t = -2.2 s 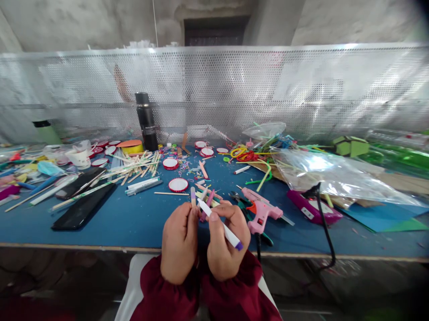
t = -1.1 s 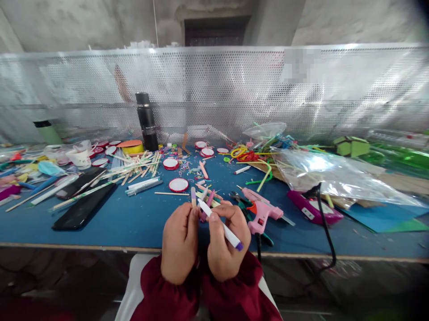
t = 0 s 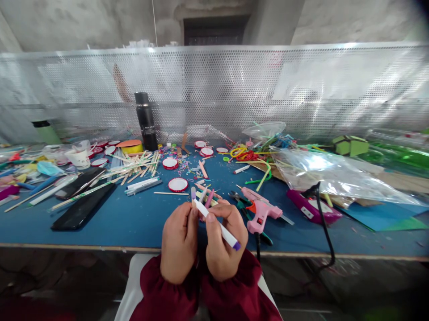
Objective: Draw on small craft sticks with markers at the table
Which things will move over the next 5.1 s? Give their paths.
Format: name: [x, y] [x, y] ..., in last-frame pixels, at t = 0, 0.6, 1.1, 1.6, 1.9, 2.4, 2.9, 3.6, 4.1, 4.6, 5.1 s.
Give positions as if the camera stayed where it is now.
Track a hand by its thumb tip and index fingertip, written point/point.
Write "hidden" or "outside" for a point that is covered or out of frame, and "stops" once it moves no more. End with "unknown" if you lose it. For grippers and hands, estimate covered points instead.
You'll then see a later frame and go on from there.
left hand: [196, 208]/[199, 222] [196, 207]/[198, 222] [196, 208]/[199, 222] [196, 207]/[198, 222] [195, 207]/[198, 221] [195, 208]/[198, 222] [200, 201]/[200, 212] [194, 208]/[198, 222] stops

